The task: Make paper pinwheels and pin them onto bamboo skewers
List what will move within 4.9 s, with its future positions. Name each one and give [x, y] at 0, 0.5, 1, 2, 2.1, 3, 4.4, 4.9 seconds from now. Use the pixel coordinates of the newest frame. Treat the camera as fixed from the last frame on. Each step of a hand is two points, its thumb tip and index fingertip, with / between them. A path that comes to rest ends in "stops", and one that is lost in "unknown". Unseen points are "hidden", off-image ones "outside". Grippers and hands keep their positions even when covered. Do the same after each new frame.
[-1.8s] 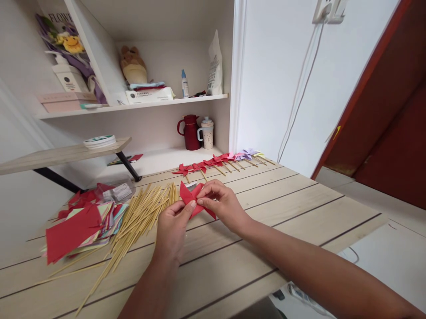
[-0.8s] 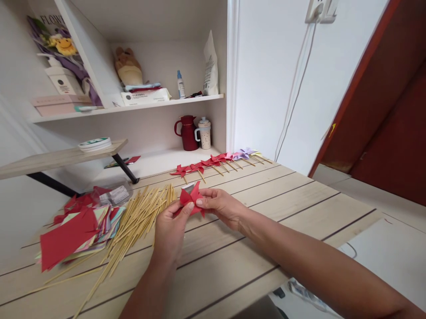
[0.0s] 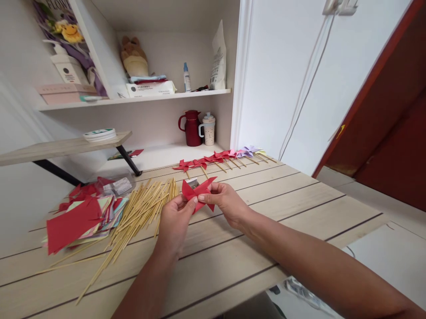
left hand: [201, 196]/[200, 194] [199, 195]/[199, 196] [198, 196]/[197, 195] [192, 195]/[190, 195] [191, 196]/[190, 195] [193, 195]/[193, 198] unknown
right hand: [197, 198]/[204, 198] [197, 196]/[204, 197] [197, 197]/[204, 197] [199, 189]/[205, 202] [199, 190]/[206, 202] [195, 196]/[199, 198] [199, 191]/[201, 195] [198, 194]/[200, 199]

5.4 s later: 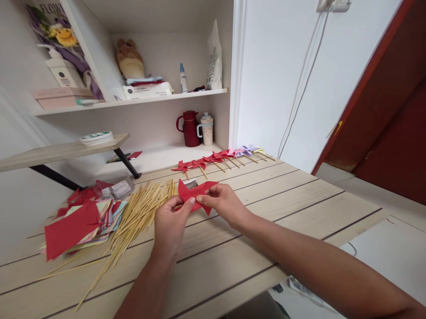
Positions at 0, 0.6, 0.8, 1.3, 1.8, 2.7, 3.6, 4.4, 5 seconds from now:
red paper pinwheel: [196, 195] [184, 194] [183, 194] [180, 194] [161, 191] [153, 191] [156, 191] stops
left hand: [196, 198]/[193, 198] [185, 196]/[183, 194] [184, 196]/[183, 194] [182, 196]/[181, 194] [163, 193]/[158, 195] stops
right hand: [195, 198]/[201, 202] [200, 183]/[196, 198] [199, 185]/[196, 199] [200, 185]/[197, 195] [210, 175]/[205, 184] [193, 186]/[191, 188] [195, 184]/[194, 188] stops

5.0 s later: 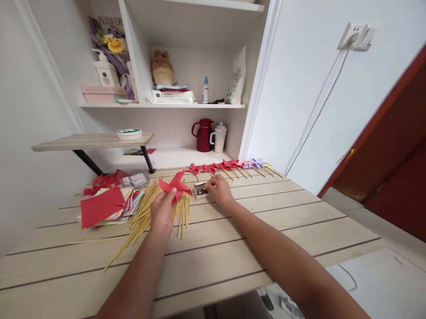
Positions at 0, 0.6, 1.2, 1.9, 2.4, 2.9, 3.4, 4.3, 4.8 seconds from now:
red paper pinwheel: [175, 186] [176, 187] [178, 187] [178, 186] [180, 185] [182, 185] stops
left hand: [178, 189]/[175, 189] [179, 189]/[176, 190] [182, 189]/[179, 190] [182, 189]/[178, 189] [183, 189]/[180, 189] [186, 189]/[182, 189] stops
right hand: [207, 185]/[207, 189] [203, 207]/[203, 208] [203, 211]/[201, 209] [207, 215]/[208, 217] [205, 214]/[208, 215] [207, 212]/[205, 213] [207, 209]/[206, 212] [207, 217]/[204, 215] [207, 218]/[204, 214]

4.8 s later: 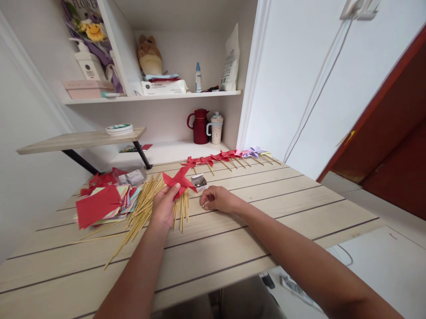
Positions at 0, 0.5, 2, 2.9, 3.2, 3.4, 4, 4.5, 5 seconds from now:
red paper pinwheel: [180, 182] [180, 181] [180, 182] [186, 179] [192, 179] stops
small metal pin: [204, 206] hidden hidden [198, 190] [199, 190] stops
left hand: [183, 184]/[180, 183] [183, 184]/[180, 183] [184, 184]/[181, 183] [189, 182]/[187, 179] [194, 183]/[192, 178] stops
right hand: [205, 210]/[202, 207] [206, 210]/[203, 208] [203, 210]/[201, 209] [197, 193]/[200, 192] [198, 189]/[201, 191] stops

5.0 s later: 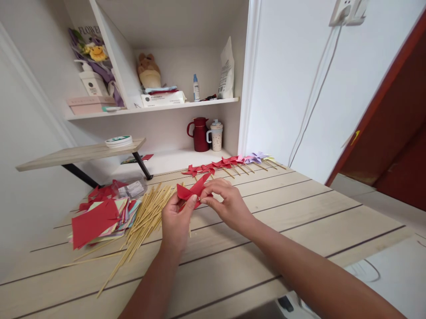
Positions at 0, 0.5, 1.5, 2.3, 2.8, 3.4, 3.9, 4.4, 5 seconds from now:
right hand: [201, 197]/[203, 203] [202, 197]/[202, 201] [202, 197]/[205, 201] [199, 196]/[208, 194] [198, 196]/[206, 168] [198, 196]/[197, 193] stops

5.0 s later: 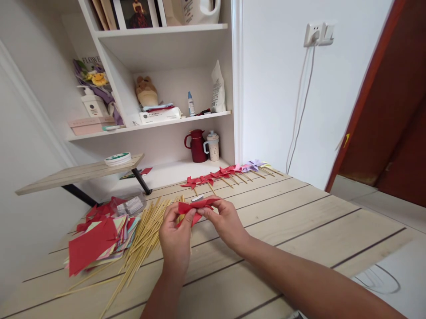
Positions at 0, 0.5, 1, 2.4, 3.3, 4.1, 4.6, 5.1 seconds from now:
red paper pinwheel: [196, 207] [198, 207] [202, 218] [209, 207] [213, 195] [213, 198] [213, 197] [208, 203]
bamboo skewer: hidden hidden hidden hidden hidden hidden [150, 218] [171, 202]
left hand: [192, 208]/[188, 206] [193, 209]/[192, 212] [192, 218]/[197, 215] [201, 218]/[199, 208] [155, 216]/[158, 212] [148, 224]/[153, 227] [149, 225]/[151, 231] [172, 205]/[176, 206]
right hand: [198, 208]/[195, 206] [198, 208]/[196, 207] [205, 213]/[205, 215] [207, 206]/[206, 207] [215, 195]/[217, 192] [213, 198]/[216, 196] [213, 198]/[215, 196] [209, 203]/[212, 201]

